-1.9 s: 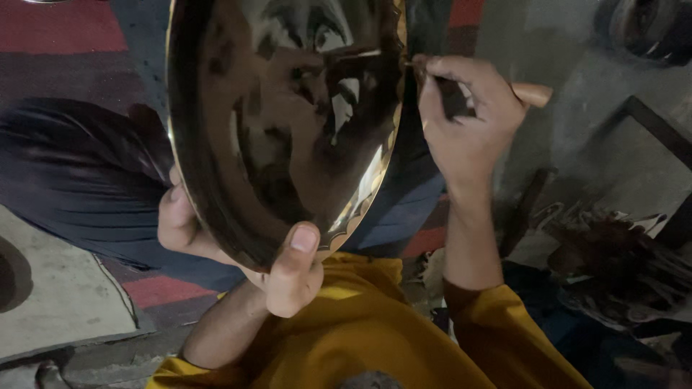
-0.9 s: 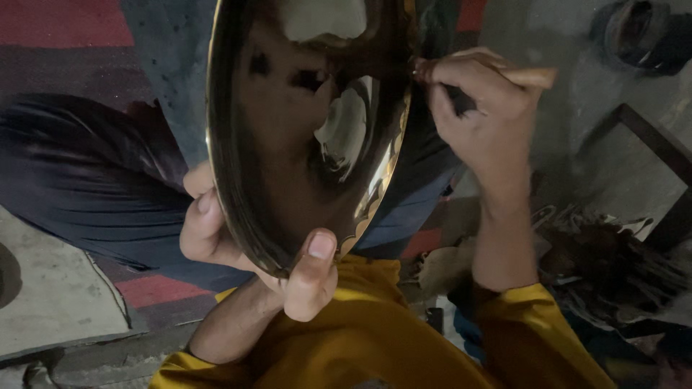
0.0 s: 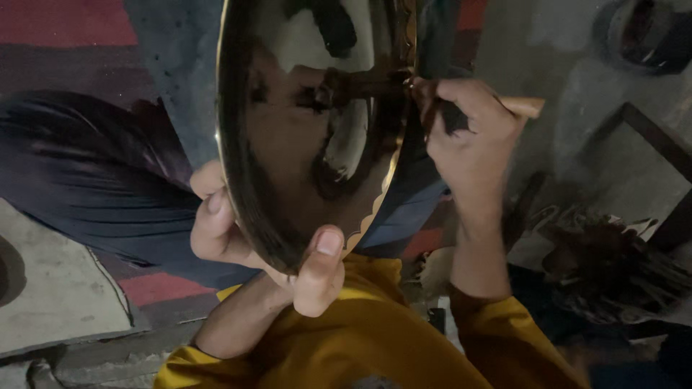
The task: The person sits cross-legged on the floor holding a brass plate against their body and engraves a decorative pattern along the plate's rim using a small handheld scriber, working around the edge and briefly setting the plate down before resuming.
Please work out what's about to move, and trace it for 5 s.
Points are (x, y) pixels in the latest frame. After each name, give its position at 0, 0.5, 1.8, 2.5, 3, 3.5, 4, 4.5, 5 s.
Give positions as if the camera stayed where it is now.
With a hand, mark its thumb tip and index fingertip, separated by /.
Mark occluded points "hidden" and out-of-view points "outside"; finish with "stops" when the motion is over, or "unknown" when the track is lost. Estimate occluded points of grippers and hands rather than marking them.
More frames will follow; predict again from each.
brass plate with scalloped rim: (316, 117) (318, 117) (322, 129) (315, 121) (259, 96) (296, 110) (325, 113) stops
wooden-handled scriber: (481, 97) (486, 91) (473, 133) (473, 122) (496, 102) (486, 96) (495, 87) (502, 86) (492, 109)
left hand: (319, 245)/(335, 250) (326, 239)/(341, 253) (335, 152)/(360, 263) (340, 157)/(342, 260) (234, 193)/(178, 125) (289, 252)/(309, 237) (310, 242)/(338, 236) (309, 244)/(327, 243) (303, 255)/(326, 252)
right hand: (430, 99)/(437, 85) (443, 105)/(445, 102) (420, 131)/(426, 116) (432, 138)/(425, 124) (444, 92)/(451, 84) (432, 77)/(441, 73) (443, 91)/(447, 89) (449, 96)/(450, 92) (442, 101)/(448, 93)

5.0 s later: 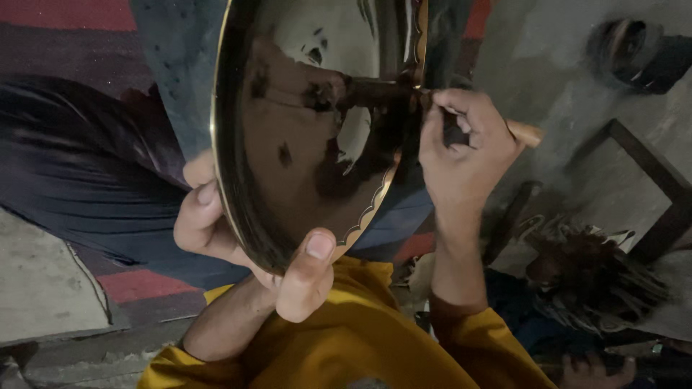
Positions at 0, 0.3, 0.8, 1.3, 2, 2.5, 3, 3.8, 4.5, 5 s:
brass plate with scalloped rim: (318, 117) (326, 112) (322, 117) (321, 111) (134, 121) outside outside stops
brass plate with scalloped rim: hidden hidden hidden hidden hidden outside outside outside outside (259, 70)
wooden-handled scriber: (483, 117) (487, 111) (481, 118) (472, 126) (504, 108) (482, 97) (479, 91) (469, 91) (447, 72) (461, 60)
left hand: (293, 256)/(316, 254) (308, 243)/(328, 252) (322, 238)/(335, 263) (323, 234)/(340, 246) unknown
right hand: (435, 106)/(442, 99) (438, 116)/(441, 110) (437, 115)/(435, 107) (426, 130)/(426, 120) (465, 95)/(474, 89) (468, 63)/(476, 62) (468, 50)/(476, 49) (454, 57)/(461, 57) (408, 60)/(417, 53) (405, 41)/(415, 38)

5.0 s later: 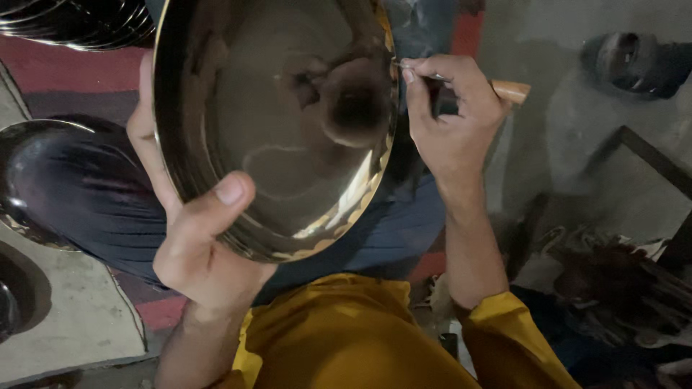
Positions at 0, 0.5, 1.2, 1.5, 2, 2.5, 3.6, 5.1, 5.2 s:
brass plate with scalloped rim: (275, 108) (288, 123) (303, 124) (303, 128) (306, 127) (316, 131) (330, 140) (330, 151) (327, 153)
wooden-handled scriber: (465, 81) (477, 91) (495, 75) (491, 93) (493, 102) (496, 99) (498, 122) (492, 151) (490, 152)
left hand: (255, 188)/(262, 196) (320, 215)/(283, 207) (293, 202)/(293, 216) (306, 209)/(298, 222) (298, 217)/(300, 240) (286, 239)/(219, 146) (306, 254)/(235, 176) (312, 266)/(298, 258) (301, 263)/(277, 243)
right hand: (409, 69)/(418, 66) (419, 68)/(427, 69) (436, 87)/(441, 87) (437, 93)/(438, 91) (434, 103)/(438, 102) (437, 103)/(438, 99) (439, 130)/(444, 129) (436, 144)/(445, 141) (434, 145)/(444, 142)

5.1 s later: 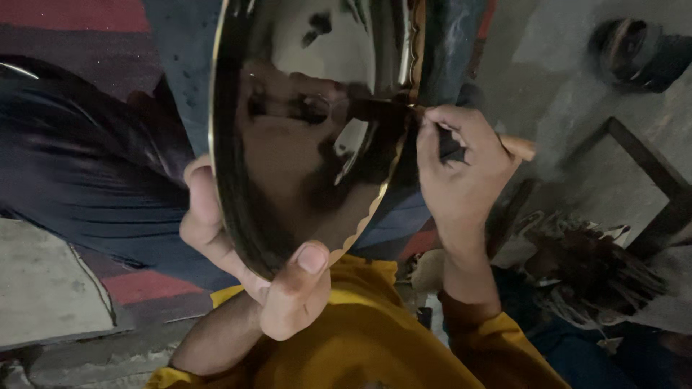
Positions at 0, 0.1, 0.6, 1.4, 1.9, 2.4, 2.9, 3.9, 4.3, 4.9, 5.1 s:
brass plate with scalloped rim: (316, 121) (313, 123) (320, 117) (299, 130) (312, 121) (286, 108) (290, 99) (303, 108) (295, 111) stops
wooden-handled scriber: (478, 132) (475, 133) (477, 123) (466, 144) (473, 127) (492, 111) (477, 100) (480, 91) (469, 120) (475, 109) (469, 126)
left hand: (293, 241)/(280, 233) (282, 237)/(258, 216) (307, 254)/(325, 259) (311, 234)/(307, 267) (312, 214)/(291, 252) (283, 187)/(230, 147) (277, 224)/(305, 234) (292, 227)/(259, 199) (291, 228)/(307, 233) (295, 223)/(251, 176) (309, 240)/(300, 231)
right hand: (423, 121)/(433, 119) (422, 122)/(431, 120) (423, 132)/(428, 127) (419, 137)/(426, 133) (421, 137)/(424, 130) (435, 105)/(445, 99) (422, 84)/(431, 78) (424, 95)/(429, 90) (417, 105)/(426, 99) (418, 113)/(421, 109) (419, 121)/(423, 117)

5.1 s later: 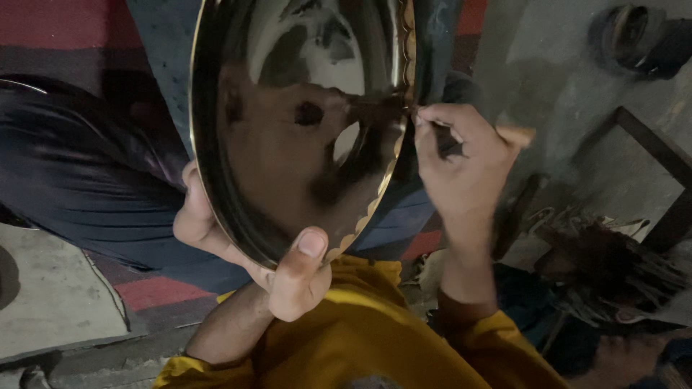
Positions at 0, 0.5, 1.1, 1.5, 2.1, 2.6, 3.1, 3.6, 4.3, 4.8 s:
brass plate with scalloped rim: (302, 117) (302, 117) (298, 118) (307, 116) (290, 131) (285, 95) (303, 100) (308, 103) stops
wooden-handled scriber: (476, 124) (472, 122) (468, 136) (470, 132) (473, 123) (493, 99) (482, 88) (489, 82) (483, 101) (485, 92)
left hand: (318, 243)/(307, 234) (305, 242)/(328, 244) (323, 235)/(321, 240) (329, 221)/(325, 230) (278, 205)/(234, 187) (270, 203)/(246, 176) (305, 217)/(311, 213) (309, 219)/(318, 222) (310, 230)/(330, 229) (311, 231)/(335, 232)
right hand: (425, 121)/(428, 117) (416, 126)/(422, 119) (417, 128)/(422, 121) (417, 135)/(421, 128) (422, 137)/(423, 126) (440, 89)/(449, 83) (429, 68)/(437, 67) (427, 73)/(433, 73) (426, 82)/(435, 79) (428, 100)/(432, 97)

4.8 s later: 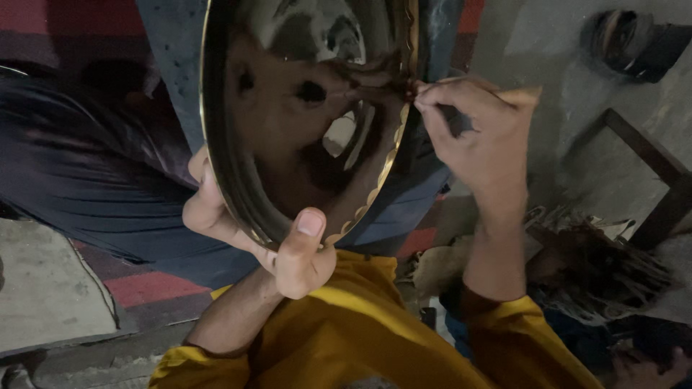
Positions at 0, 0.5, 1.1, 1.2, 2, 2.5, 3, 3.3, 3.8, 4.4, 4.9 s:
brass plate with scalloped rim: (308, 103) (303, 105) (308, 108) (305, 111) (309, 115) (287, 112) (292, 95) (305, 98) (304, 103) (291, 110) (305, 108)
wooden-handled scriber: (478, 94) (470, 121) (472, 111) (469, 119) (467, 120) (498, 102) (477, 82) (481, 87) (488, 78) (471, 103) (481, 92)
left hand: (306, 229)/(330, 229) (315, 216)/(306, 226) (321, 214)/(315, 225) (325, 220)/(318, 232) (334, 220)/(333, 218) (251, 206)/(222, 178) (284, 207)/(209, 141) (294, 217)/(233, 150) (294, 219)/(222, 158) (281, 235)/(311, 235) (299, 223)/(235, 157)
right hand: (422, 100)/(426, 98) (416, 109)/(422, 104) (420, 118)/(423, 115) (420, 117)/(423, 109) (417, 134)/(418, 122) (446, 100)/(454, 92) (424, 67)/(432, 63) (428, 69)/(435, 67) (429, 74)/(429, 72) (422, 94)/(425, 88) (425, 99)/(425, 94)

